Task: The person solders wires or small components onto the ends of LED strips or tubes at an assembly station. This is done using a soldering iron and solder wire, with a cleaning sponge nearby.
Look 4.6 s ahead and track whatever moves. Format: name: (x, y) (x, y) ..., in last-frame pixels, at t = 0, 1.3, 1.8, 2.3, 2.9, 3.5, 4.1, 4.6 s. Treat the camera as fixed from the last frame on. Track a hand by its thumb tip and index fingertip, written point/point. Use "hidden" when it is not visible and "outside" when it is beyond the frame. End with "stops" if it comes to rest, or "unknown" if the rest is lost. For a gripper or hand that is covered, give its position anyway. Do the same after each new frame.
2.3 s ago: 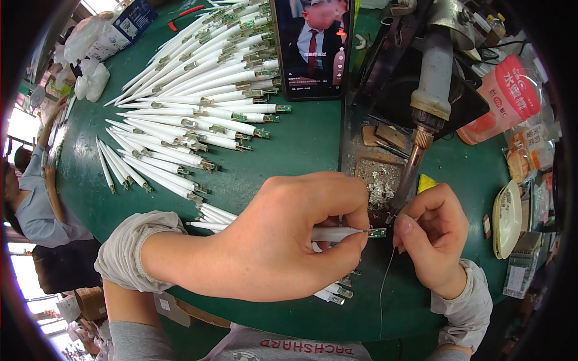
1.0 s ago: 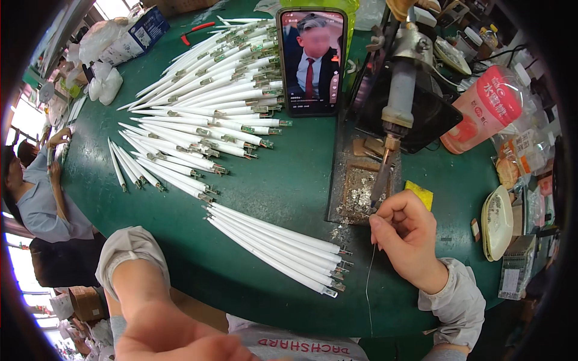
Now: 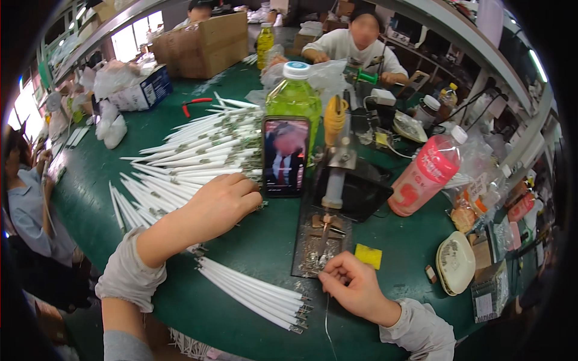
white LED tube with circuit board: hidden (288, 292) (288, 293) (288, 292) (315, 295) (288, 296) (291, 291) (292, 288)
left hand: (247, 210)/(251, 206) (305, 300)/(306, 294) (306, 298)/(306, 294) (306, 297)/(306, 293) (305, 295)/(305, 294) (301, 302)/(303, 295) (304, 295)/(308, 287) (305, 291)/(309, 284)
right hand: (320, 278)/(326, 273) (322, 299)/(324, 286) (322, 298)/(323, 286) (322, 299)/(323, 287) (321, 298)/(323, 287) (322, 299)/(321, 288) (321, 294)/(323, 284) (320, 289)/(326, 280)

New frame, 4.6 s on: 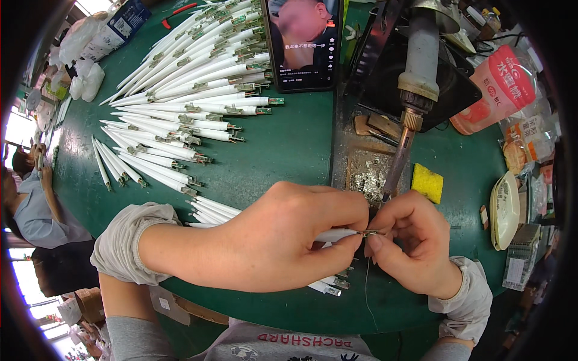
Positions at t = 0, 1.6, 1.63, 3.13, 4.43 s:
thin solder wire: (367, 280) (372, 273) (372, 273) (381, 278) (367, 288)
white LED tube with circuit board: (325, 236) (367, 202) (367, 202) (277, 209) (277, 209)
white LED tube with circuit board: (235, 101) (235, 101) (235, 101) hidden (316, 240)
left hand: (346, 245)/(353, 234) (357, 214)/(354, 210) (355, 215)/(352, 211) (264, 129)/(269, 121) (340, 251)/(343, 236)
right hand: (367, 239)/(376, 225) (396, 219)/(407, 204) (395, 217)/(407, 203) (385, 214)/(393, 209) (360, 250)/(371, 233)

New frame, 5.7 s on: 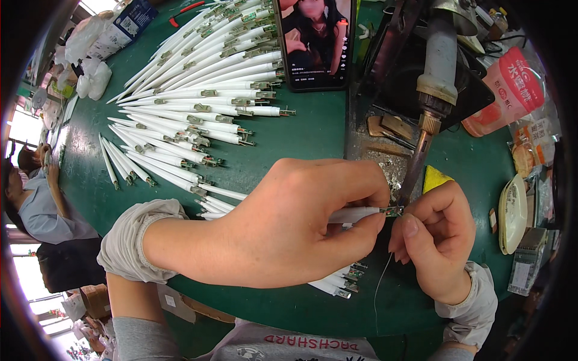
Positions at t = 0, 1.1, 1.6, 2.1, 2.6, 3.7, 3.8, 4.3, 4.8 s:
thin solder wire: (378, 282) (377, 278) (389, 282) (374, 282) (376, 282) (383, 284) (383, 287) (380, 290) (383, 299)
white LED tube with circuit board: (341, 216) (332, 211) (340, 225) (339, 217) (341, 221) (329, 242) (350, 246) (280, 218) hidden
white LED tube with circuit board: (246, 110) (246, 110) (246, 110) (246, 110) (246, 110) (246, 110) (246, 110) (245, 144) (245, 194)
left hand: (365, 225)/(371, 210) (363, 222)/(365, 210) (362, 230)/(367, 218) (368, 227)/(372, 214) (367, 232)/(371, 221) (353, 250)/(358, 240) (349, 251)/(355, 240) (274, 124)/(279, 109) (342, 280)/(364, 273)
right hand: (401, 224)/(415, 216) (409, 222)/(416, 210) (412, 216)/(416, 209) (404, 227)/(416, 217) (408, 227)/(421, 215) (402, 222)/(406, 215) (403, 221)/(407, 214) (394, 222)/(397, 218) (396, 259)/(407, 235)

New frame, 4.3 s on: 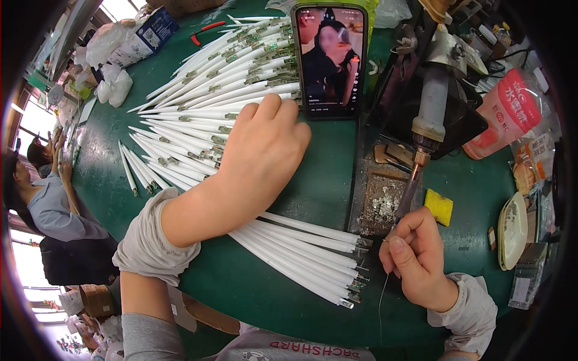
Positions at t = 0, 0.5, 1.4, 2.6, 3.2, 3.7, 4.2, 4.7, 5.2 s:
thin solder wire: (380, 300) (382, 307) (377, 302) (370, 289) (368, 292) (369, 290) (373, 291) (380, 294) (383, 296)
white LED tube with circuit board: (268, 166) (270, 211) (339, 254) (340, 232) (343, 231) (345, 230) (339, 240) hidden hidden
left hand: (292, 149)/(297, 136) (347, 288)/(365, 282) (360, 264)/(368, 255) (365, 244)/(368, 235) (368, 241)/(369, 232) (371, 240)/(374, 228) (362, 248)/(363, 239) (351, 286)/(354, 278) (299, 159)/(299, 143)
right hand: (394, 240)/(398, 236) (395, 272)/(405, 251) (386, 263)/(393, 245) (394, 248)/(408, 232) (402, 241)/(415, 220) (406, 238)/(422, 225) (403, 236)/(406, 227) stops

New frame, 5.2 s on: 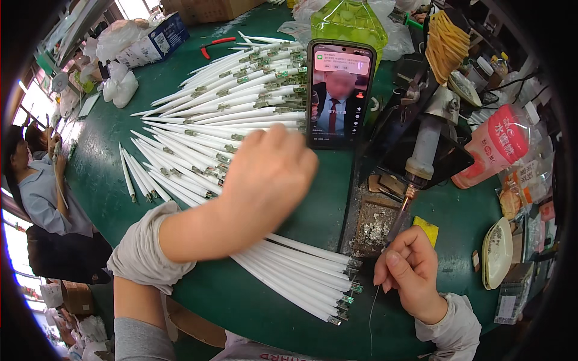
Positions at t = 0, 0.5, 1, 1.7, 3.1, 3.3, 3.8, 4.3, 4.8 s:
thin solder wire: (371, 311) (370, 313) (371, 314) (357, 325) (362, 315) (362, 310) (362, 309) (368, 313) (372, 324)
white LED tube with circuit board: hidden hidden hidden (251, 246) (370, 261) (374, 256) (373, 256) (335, 267) (362, 271)
left hand: (299, 183)/(300, 169) (258, 158)/(264, 151) (251, 154)/(264, 142) (331, 291)/(347, 279) (361, 267)/(359, 264) (363, 263)/(362, 259) (363, 261)/(361, 259) (354, 275)/(355, 268) (360, 282)/(358, 274)
right hand: (389, 254)/(393, 253) (387, 256)/(391, 255) (386, 254)/(386, 256) (356, 293)/(362, 279) (386, 270)/(392, 266) (387, 265)/(394, 261) (389, 264)/(398, 256) (371, 272)/(376, 261) (370, 281)/(375, 273)

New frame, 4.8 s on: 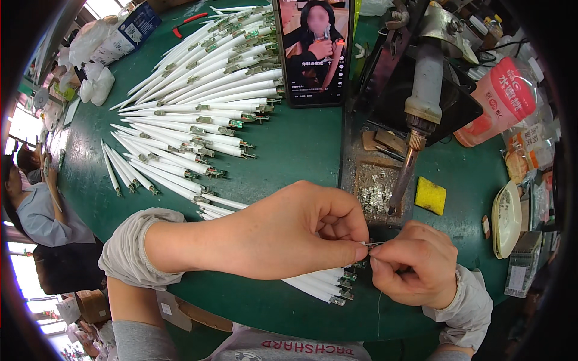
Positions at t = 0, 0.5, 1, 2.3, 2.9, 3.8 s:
thin solder wire: (378, 305) (370, 285) (364, 283) (379, 289) (387, 290) (388, 294)
white LED tube with circuit board: (363, 245) (372, 219) (378, 214) (331, 244) hidden hidden
bunch of white LED tubes: (312, 282) (312, 282) (312, 282) (312, 282) (312, 282) (295, 263)
left hand: (361, 257)/(358, 247) (364, 228)/(361, 224) (369, 224)/(365, 223) (351, 257)/(356, 244) (314, 282)/(342, 228) (287, 282)/(324, 235)
right hand: (373, 255)/(378, 247) (402, 222)/(399, 213) (393, 225)/(396, 220) (392, 229)/(391, 223) (398, 228)/(401, 220) (393, 213)/(396, 208)

